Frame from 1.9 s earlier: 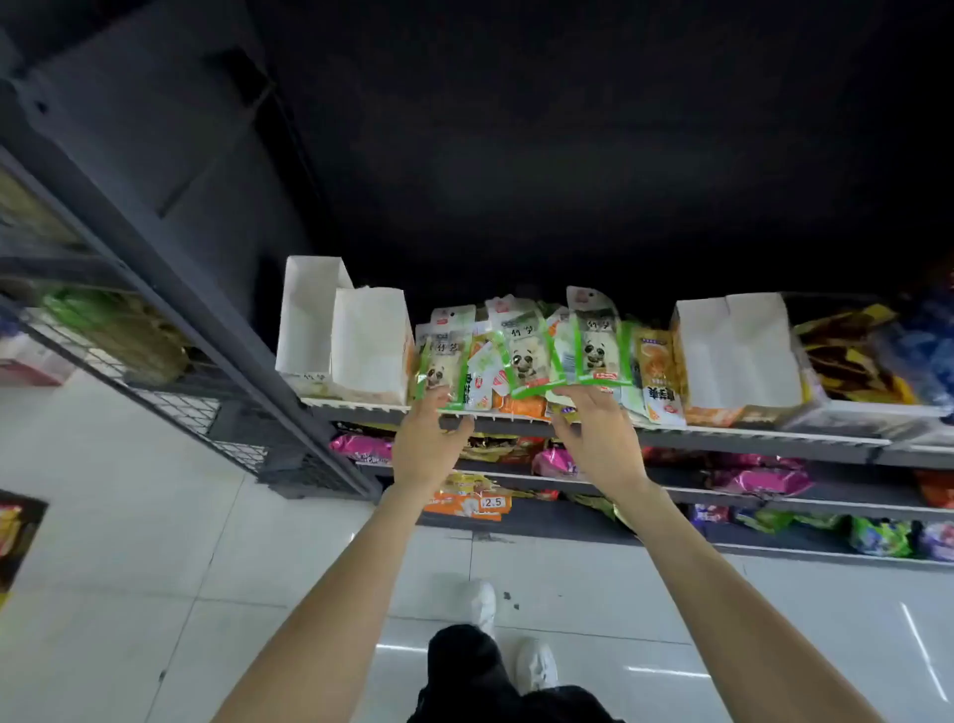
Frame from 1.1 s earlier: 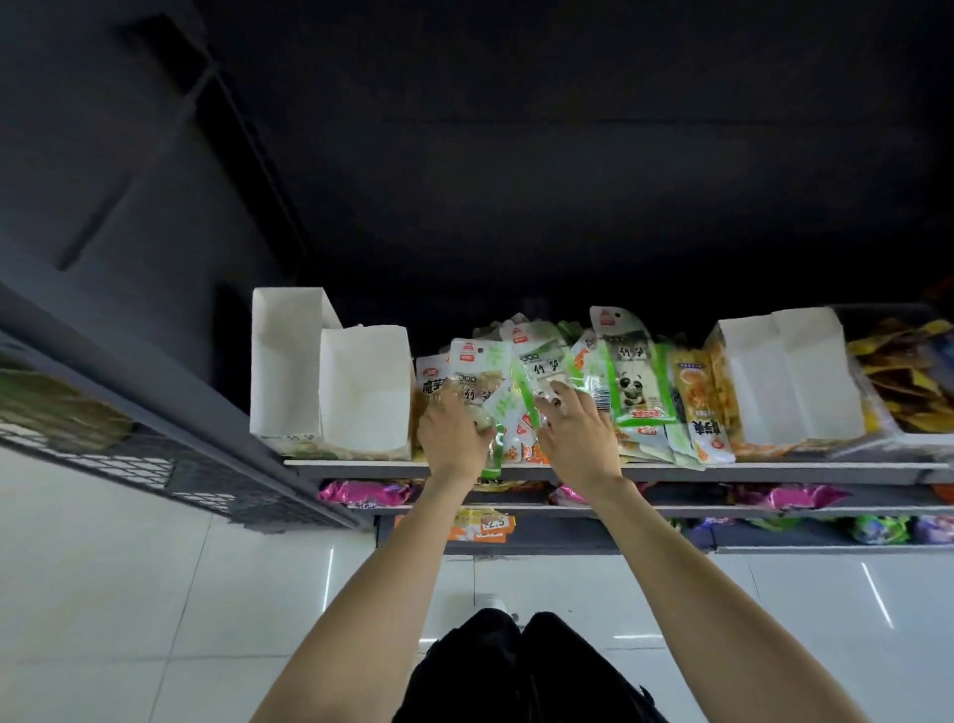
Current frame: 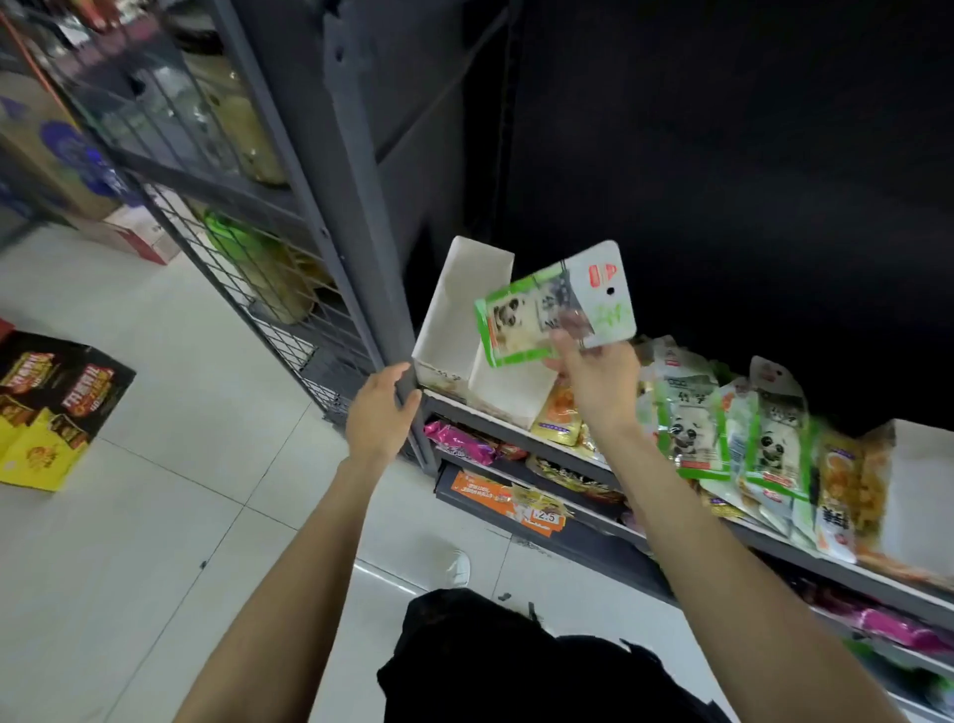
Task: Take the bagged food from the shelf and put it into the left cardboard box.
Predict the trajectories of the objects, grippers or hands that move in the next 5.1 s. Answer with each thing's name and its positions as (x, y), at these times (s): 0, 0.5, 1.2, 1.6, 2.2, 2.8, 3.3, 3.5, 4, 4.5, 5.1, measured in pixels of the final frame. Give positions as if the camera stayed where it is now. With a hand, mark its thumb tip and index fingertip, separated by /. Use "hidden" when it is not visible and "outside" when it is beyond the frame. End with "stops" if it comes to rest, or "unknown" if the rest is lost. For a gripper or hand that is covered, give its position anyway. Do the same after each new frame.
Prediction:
green panda bamboo shoot packet: (555, 306) (437, 373) (428, 366) (428, 366) hidden hidden hidden hidden hidden hidden hidden
green panda bamboo shoot packet: (692, 420) (692, 420) (692, 420) (666, 422) (605, 369) (432, 354) (435, 361) stops
green panda bamboo shoot packet: (777, 429) (777, 429) (777, 429) (777, 429) (777, 429) (777, 429) (777, 429) (777, 429) (781, 429) (737, 466) (507, 300)
left hand: (418, 390)/(406, 370) (396, 363)/(412, 375) (620, 429)/(612, 412) (660, 445)/(636, 432) (481, 380)/(482, 370) (408, 374)/(410, 372) (486, 393)/(471, 397) (645, 471)/(644, 460) (773, 463)/(735, 425) (707, 490)/(704, 453) (410, 394)/(427, 368)
right hand: (560, 332)/(561, 322) (473, 385)/(445, 362) (672, 457)/(699, 426) (683, 466)/(688, 441) (616, 375)/(632, 370) (451, 372)/(443, 360) (557, 397)/(550, 385) (740, 487)/(728, 476) (772, 499)/(770, 469) (795, 479)/(797, 468) (519, 299)/(528, 318)

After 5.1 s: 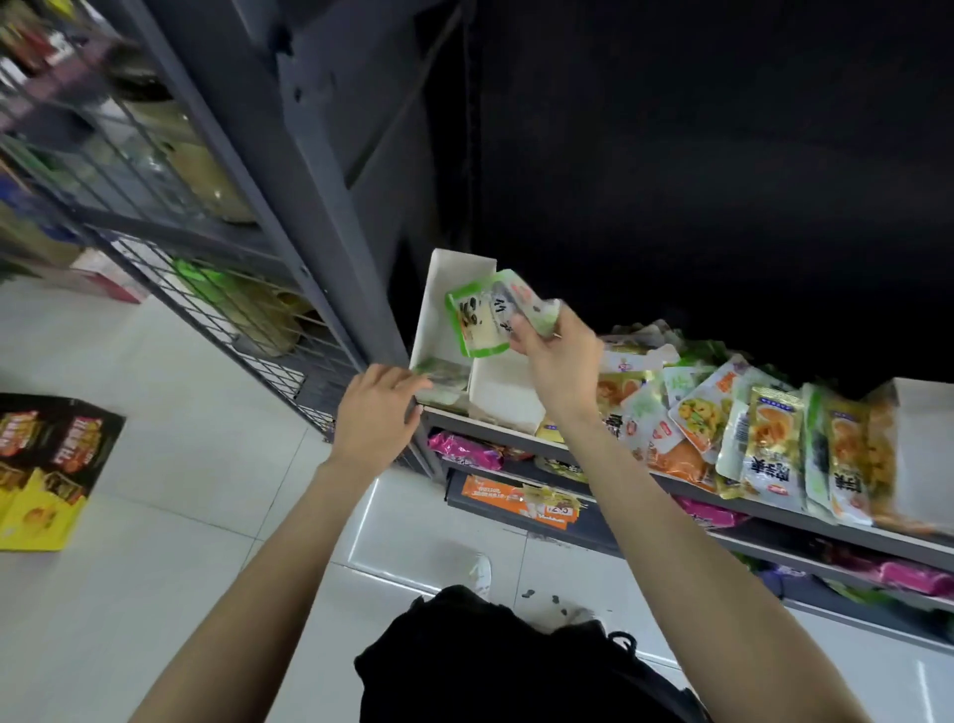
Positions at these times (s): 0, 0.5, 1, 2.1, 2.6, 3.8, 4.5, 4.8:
green panda bamboo shoot packet: (499, 313) (437, 369) (442, 372) (442, 372) (442, 372) hidden hidden hidden
green panda bamboo shoot packet: hidden hidden hidden (667, 365) (578, 303) (435, 373) stops
left hand: (411, 417)/(425, 389) (412, 400)/(423, 389) (576, 408)/(576, 396) (643, 337)/(652, 326) (453, 374)/(452, 356) (578, 398)/(573, 393) (644, 457)/(641, 399) (629, 414)/(634, 380)
right hand: (511, 311)/(523, 328) (466, 365)/(459, 353) (628, 425)/(616, 405) (693, 393)/(720, 337) (579, 326)/(584, 323) (644, 438)/(630, 420) (702, 477)/(688, 437) (701, 461)/(702, 426)

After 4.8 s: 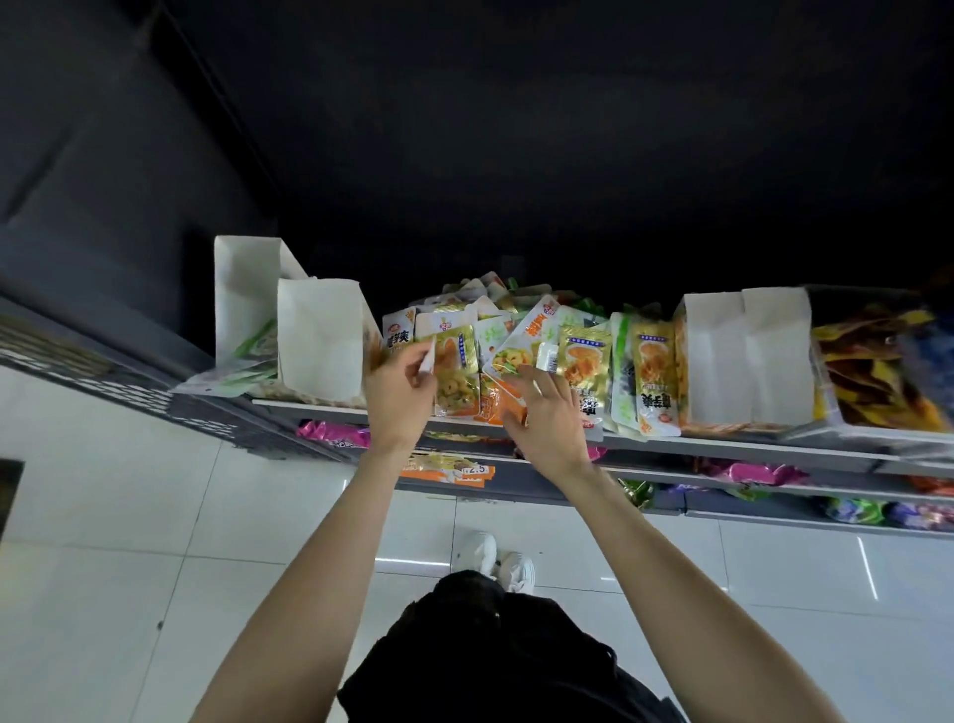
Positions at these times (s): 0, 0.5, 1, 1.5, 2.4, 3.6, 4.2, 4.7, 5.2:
gold konjac snack packet: (423, 362) (468, 377) (707, 405) (794, 403) (785, 415) (785, 415) hidden hidden hidden
gold konjac snack packet: (398, 334) (398, 334) (398, 334) (398, 334) (398, 334) (435, 360) (827, 384) (790, 405) (797, 412)
left hand: (428, 373)/(429, 339) (451, 363)/(439, 334) (644, 387)/(659, 344) (700, 412)/(675, 379) (507, 398)/(499, 382) (435, 371)/(418, 339) (675, 373)/(662, 345) (686, 400)/(678, 357) (598, 386)/(557, 361)
right hand: (505, 407)/(505, 373) (484, 374)/(492, 354) (745, 426)/(753, 439) (829, 392)/(800, 377) (640, 410)/(622, 395) (472, 370)/(478, 335) (863, 393)/(858, 402) (823, 437)/(779, 404) (666, 397)/(651, 377)

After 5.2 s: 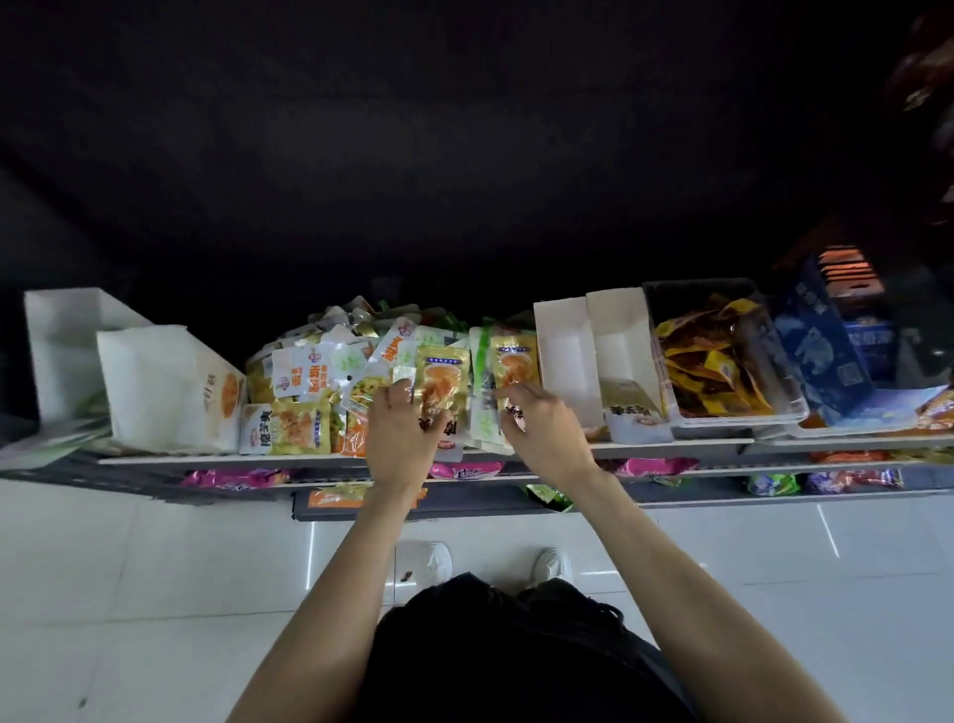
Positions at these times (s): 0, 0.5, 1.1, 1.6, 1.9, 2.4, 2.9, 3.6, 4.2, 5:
gold konjac snack packet: (441, 391) (436, 389) (650, 384) (630, 408) (628, 403) (632, 407) (632, 407) hidden hidden hidden
gold konjac snack packet: (514, 370) (514, 370) (514, 370) (514, 370) (514, 370) (515, 376) (517, 354) (627, 398) stops
green panda bamboo shoot packet: hidden hidden hidden hidden hidden hidden hidden (502, 377) (502, 377) (426, 372)
left hand: (448, 407)/(409, 385) (439, 405)/(430, 396) (564, 393)/(551, 379) (609, 436)/(600, 412) (576, 421)/(578, 401) (505, 393)/(497, 385) (501, 389)/(501, 380) (568, 417)/(581, 413) (438, 421)/(433, 410) (408, 374)/(409, 347)
right hand: (504, 413)/(492, 394) (451, 411)/(462, 386) (683, 391)/(680, 381) (648, 438)/(620, 415) (619, 412)/(606, 395) (515, 437)/(512, 392) (547, 411)/(553, 407) (656, 425)/(617, 410) (494, 436)/(488, 397) (452, 386)/(452, 384)

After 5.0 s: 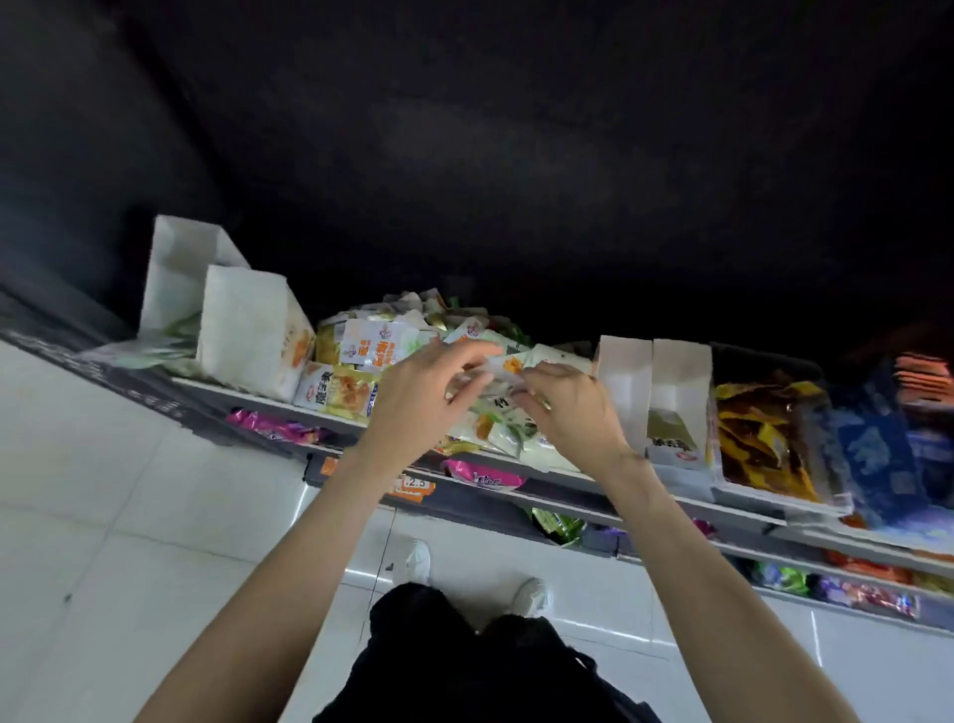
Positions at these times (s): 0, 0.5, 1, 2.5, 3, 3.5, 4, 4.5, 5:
green panda bamboo shoot packet: (499, 373) (349, 322) (149, 286) (158, 339) stops
gold konjac snack packet: (337, 391) (337, 391) (337, 391) (340, 398) (374, 355) (712, 478) (674, 440) stops
left hand: (491, 369)/(498, 345) (140, 385)/(136, 340) (121, 382)/(138, 370) (329, 383)/(349, 364) (367, 357)/(359, 349) (563, 430)/(558, 414) (596, 439)/(596, 397) (538, 413)/(519, 387) (554, 417)/(552, 404)
right hand: (518, 391)/(518, 389) (346, 335)/(354, 311) (164, 289)/(159, 282) (369, 407)/(372, 403) (379, 393)/(386, 389) (741, 504)/(731, 523) (688, 469)/(668, 447) (582, 435)/(566, 402) (556, 424)/(568, 398)

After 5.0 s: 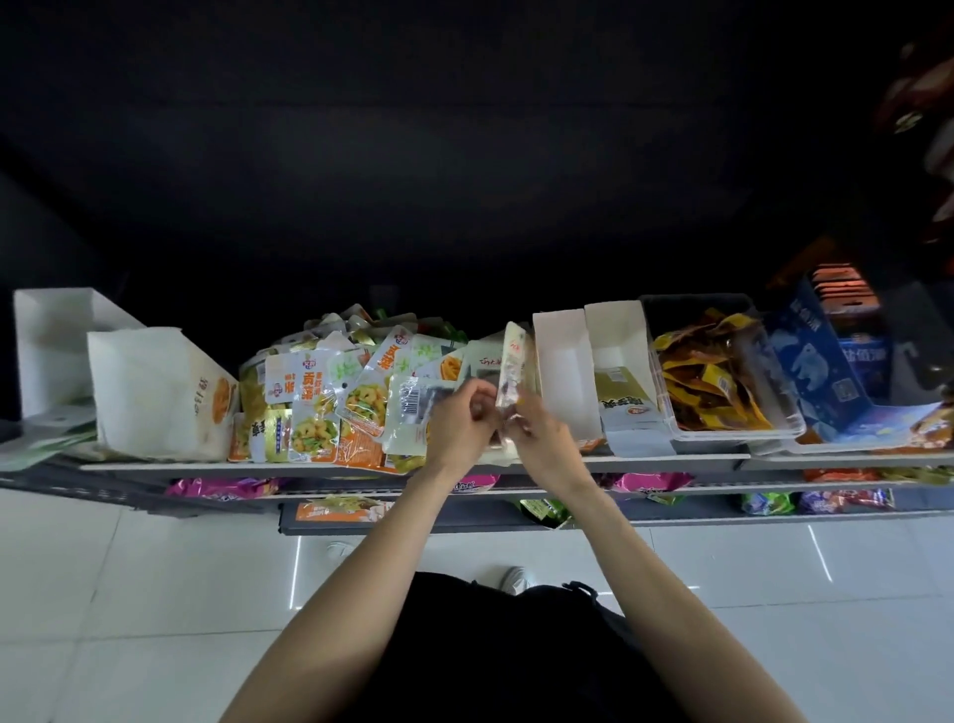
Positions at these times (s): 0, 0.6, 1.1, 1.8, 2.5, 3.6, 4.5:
pale enoki mushroom packet: (511, 382) (300, 356) (102, 393) (126, 448) stops
pale enoki mushroom packet: (484, 362) (484, 362) (484, 362) (484, 362) (484, 391) (158, 410) (87, 394)
left hand: (501, 409)/(497, 396) (217, 437)/(214, 406) (149, 479)/(154, 460) (95, 483)/(107, 485) (412, 424)/(390, 402) (117, 380)/(96, 334) (120, 477)/(117, 476)
right hand: (504, 417)/(512, 386) (305, 365)/(314, 352) (131, 391)/(113, 381) (166, 439)/(138, 418) (449, 450)/(476, 403) (165, 393)/(169, 380) (156, 393)/(113, 385)

